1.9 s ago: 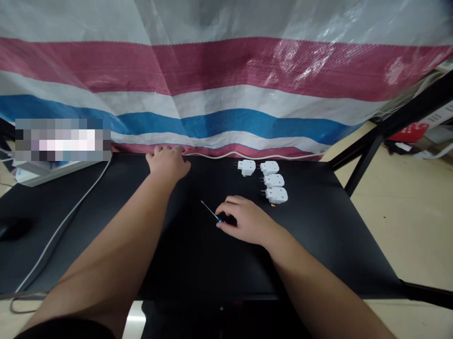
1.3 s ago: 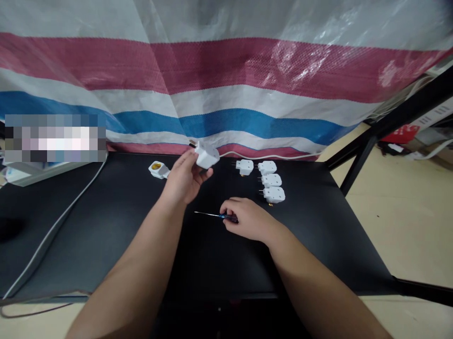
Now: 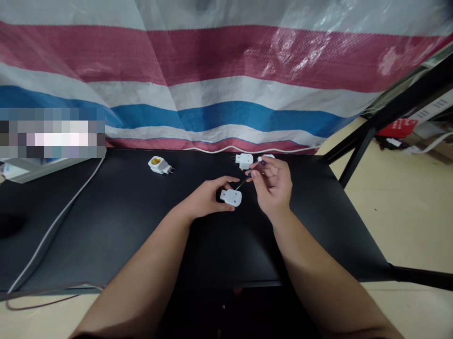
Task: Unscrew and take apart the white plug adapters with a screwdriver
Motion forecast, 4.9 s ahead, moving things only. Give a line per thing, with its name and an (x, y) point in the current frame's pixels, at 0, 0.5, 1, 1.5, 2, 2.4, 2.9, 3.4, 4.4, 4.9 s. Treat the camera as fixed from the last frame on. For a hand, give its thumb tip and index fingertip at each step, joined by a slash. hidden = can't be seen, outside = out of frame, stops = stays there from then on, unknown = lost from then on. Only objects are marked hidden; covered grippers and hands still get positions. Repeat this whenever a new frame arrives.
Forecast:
small screwdriver: (251, 174) (247, 176) (246, 179) (245, 179) (245, 179) (247, 182) (242, 182) (241, 190) (247, 189) (250, 191)
white plug adapter body: (231, 197) (231, 197) (231, 201) (231, 201) (231, 201) (232, 202) (233, 203) (233, 208) (236, 213) (236, 211)
left hand: (235, 210)/(241, 181) (235, 211)/(242, 193) (231, 184)/(217, 182) (226, 176)/(201, 184) (232, 187)/(207, 189) (239, 218)/(241, 196) (239, 220)/(245, 202) (239, 224)/(245, 206) (240, 230)/(244, 212) (240, 229)/(245, 212)
right hand: (253, 172)/(260, 159) (249, 176)/(253, 163) (242, 181)/(246, 168) (243, 181)/(247, 167) (242, 183)/(248, 168) (241, 184)/(247, 171) (243, 187)/(240, 169) (242, 190)/(235, 180) (251, 179)/(241, 189) (256, 174)/(242, 185)

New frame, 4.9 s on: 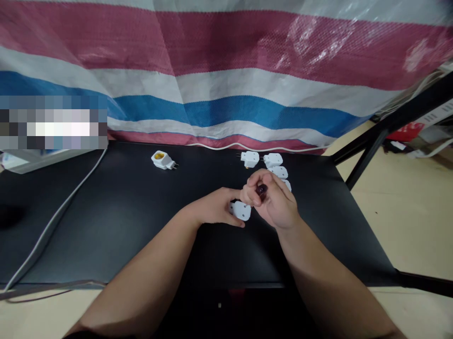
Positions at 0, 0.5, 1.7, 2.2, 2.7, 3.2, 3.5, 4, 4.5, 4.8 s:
small screwdriver: (260, 191) (261, 189) (272, 182) (255, 184) (256, 184) (256, 188) (254, 191) (256, 187) (258, 186) (252, 192)
white plug adapter body: (241, 211) (242, 210) (239, 201) (238, 200) (239, 198) (240, 204) stops
left hand: (245, 229)/(250, 212) (246, 228)/(249, 213) (244, 215)/(244, 200) (245, 212)/(247, 200) (246, 211)/(247, 202) (248, 216)/(249, 206) (248, 217)/(246, 208) (248, 217)/(248, 207) (249, 219)/(249, 209) (248, 219)/(242, 209)
right hand: (266, 174)/(251, 184) (269, 174)/(254, 180) (298, 159)/(280, 178) (261, 173)/(252, 179) (244, 188)/(253, 179) (263, 181)/(248, 189) (261, 181)/(260, 186) (257, 187)/(258, 186) (265, 176)/(251, 180) (258, 182)/(248, 188)

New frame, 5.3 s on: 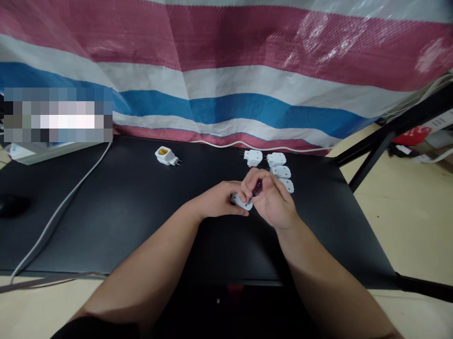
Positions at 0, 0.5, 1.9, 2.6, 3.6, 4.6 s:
small screwdriver: (256, 189) (263, 192) (275, 180) (257, 185) (249, 188) hidden
left hand: (249, 217)/(246, 207) (250, 217)/(250, 207) (248, 215)/(249, 198) (249, 215)/(248, 201) (253, 219)/(253, 207) (251, 219)/(252, 200)
right hand: (264, 177)/(251, 191) (273, 171)/(255, 189) (292, 168)/(286, 173) (269, 172)/(256, 181) (245, 190)/(247, 187) (239, 194)/(240, 190)

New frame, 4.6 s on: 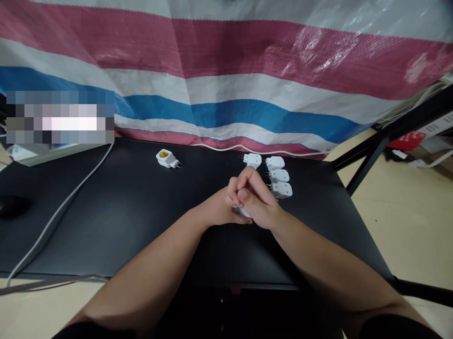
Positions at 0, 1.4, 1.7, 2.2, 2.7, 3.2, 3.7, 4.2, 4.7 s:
small screwdriver: hidden (261, 213) (273, 217) (274, 216) (278, 198) (245, 207) (230, 208) stops
white plug adapter body: (243, 211) (246, 214) (247, 217) (248, 216) (239, 199) (223, 178) (225, 179) (238, 185) (233, 184)
left hand: (251, 221)/(252, 202) (254, 228)/(256, 210) (256, 230)/(257, 216) (254, 228)/(258, 215) (245, 213)/(246, 198) (228, 187)/(226, 173) (227, 189)/(227, 175) (240, 198)/(240, 175) (237, 193)/(240, 175)
right hand: (239, 196)/(240, 193) (259, 190)/(254, 197) (266, 194)/(260, 197) (274, 193)/(261, 196) (281, 179)/(276, 185) (231, 192)/(240, 199) (229, 201)/(233, 198) (239, 191)/(239, 182) (239, 191)/(239, 183)

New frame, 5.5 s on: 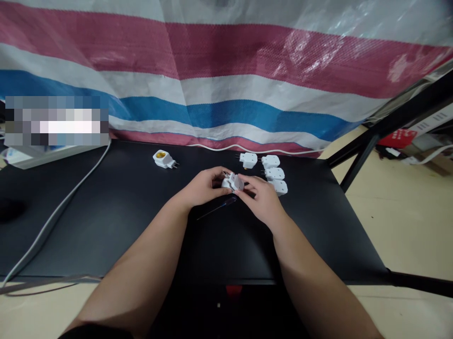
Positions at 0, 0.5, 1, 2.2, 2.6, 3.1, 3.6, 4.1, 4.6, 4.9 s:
white plug adapter body: (228, 184) (219, 173) (218, 173) (228, 170) (236, 180) (236, 181) (232, 183) (231, 182) (231, 178) (231, 178)
white plug adapter cover: (237, 182) (234, 186) (230, 189) (227, 194) stops
left hand: (232, 192)/(235, 178) (225, 179)/(217, 171) (222, 178)/(215, 173) (229, 176)/(222, 163) (232, 188)/(228, 166) (233, 183)/(230, 170) (236, 189)/(236, 175) (235, 188)/(235, 173) (235, 185)/(233, 169) (234, 186)/(233, 170)
right hand: (236, 191)/(234, 176) (235, 194)/(236, 187) (235, 195)/(232, 190) (234, 189)/(238, 183) (237, 180)/(240, 172) (236, 181)/(242, 177) (238, 182)/(237, 177) (240, 182)/(239, 177) (237, 184)/(240, 185) (237, 184)/(241, 183)

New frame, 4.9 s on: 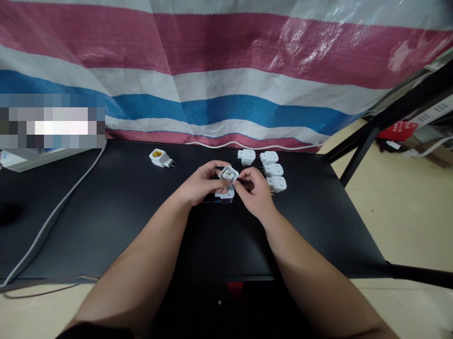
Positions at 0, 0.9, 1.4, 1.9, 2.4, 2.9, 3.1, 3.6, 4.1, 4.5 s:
white plug adapter body: (229, 175) (227, 178) (228, 178) (220, 171) (218, 170) (222, 173) (224, 177) (227, 177) (220, 169) (220, 170)
left hand: (232, 184)/(231, 167) (231, 189)/(231, 171) (233, 192)/(235, 173) (225, 179)/(225, 163) (219, 173)/(219, 161) (223, 178)/(224, 164) (229, 180)/(228, 167) (233, 187)/(235, 172) (223, 177)/(218, 160) (223, 178)/(219, 161)

